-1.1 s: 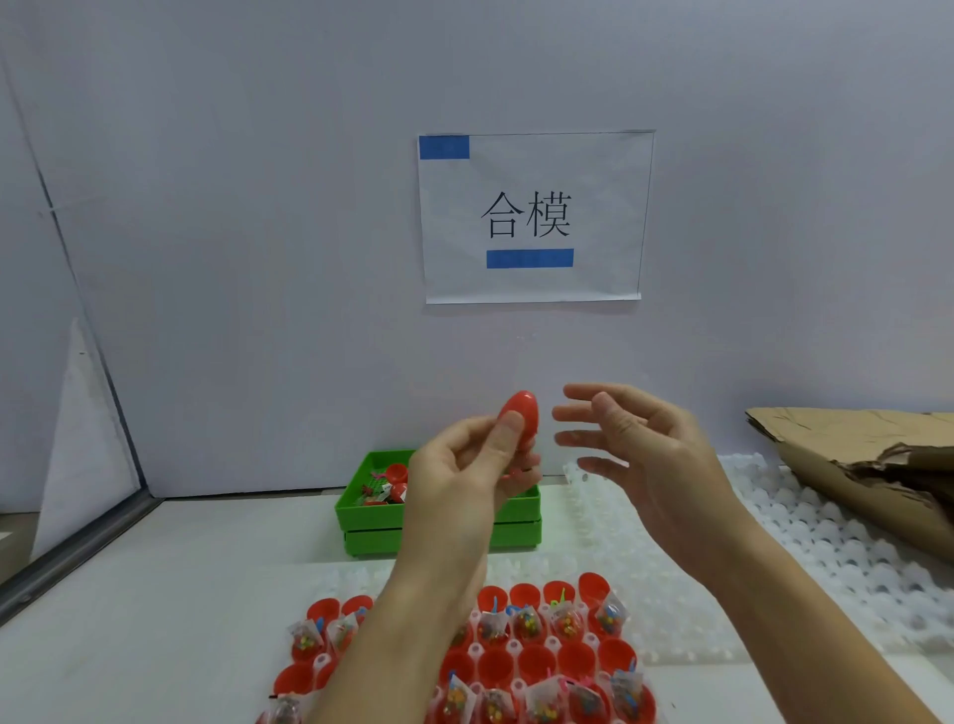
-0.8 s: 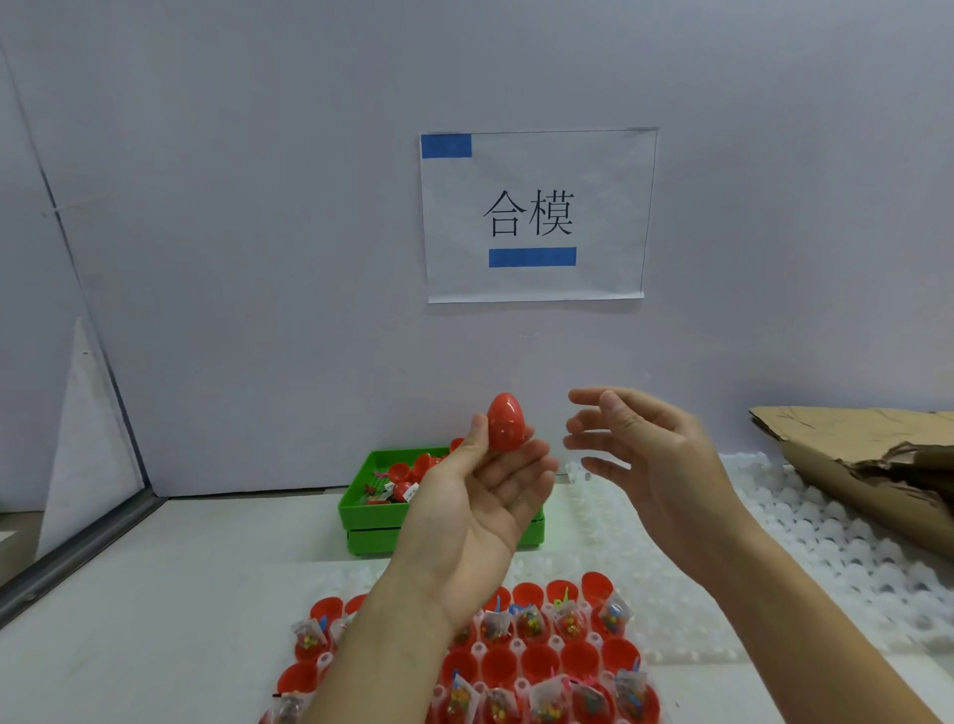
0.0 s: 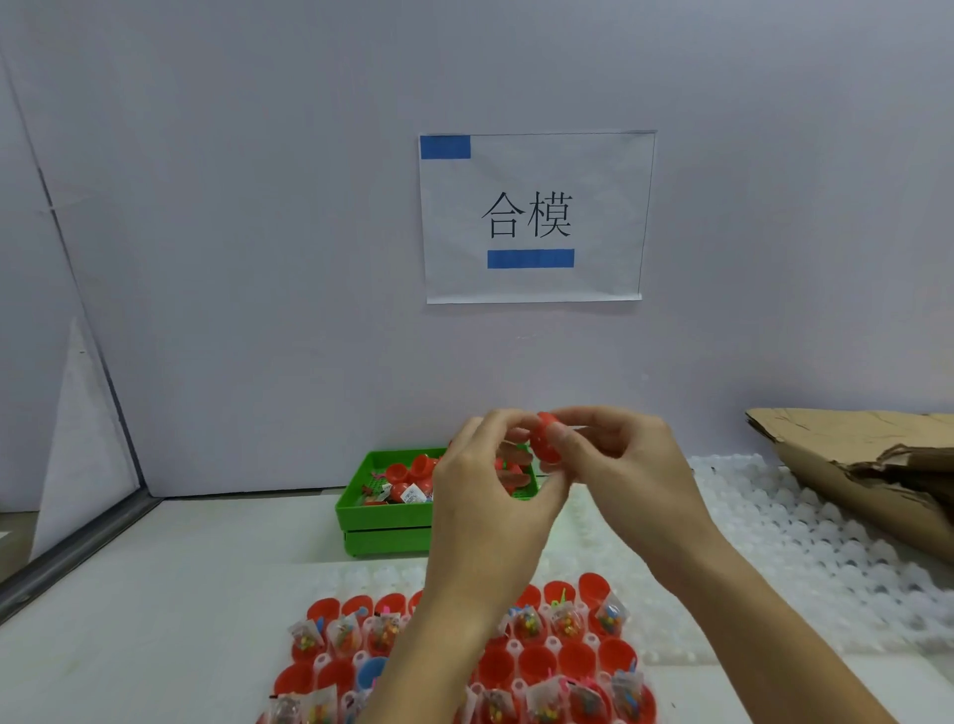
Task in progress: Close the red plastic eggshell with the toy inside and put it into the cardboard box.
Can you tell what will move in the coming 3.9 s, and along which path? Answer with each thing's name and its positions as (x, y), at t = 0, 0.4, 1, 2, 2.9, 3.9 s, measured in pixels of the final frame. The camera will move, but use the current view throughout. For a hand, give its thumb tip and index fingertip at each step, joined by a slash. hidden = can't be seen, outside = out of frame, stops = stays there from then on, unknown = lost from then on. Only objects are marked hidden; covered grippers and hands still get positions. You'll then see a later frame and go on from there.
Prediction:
red plastic egg: (547, 439) (543, 431) (524, 444) (531, 437) (667, 420) (790, 415)
left hand: (578, 458)/(553, 424) (586, 459)/(549, 390) (554, 467)/(530, 403) (573, 452)/(545, 404) (629, 510)/(580, 429) (638, 503)/(623, 473)
right hand: (548, 424)/(538, 419) (562, 426)/(511, 430) (531, 445)/(526, 432) (547, 430)/(511, 440) (678, 418)/(650, 421) (798, 437)/(804, 405)

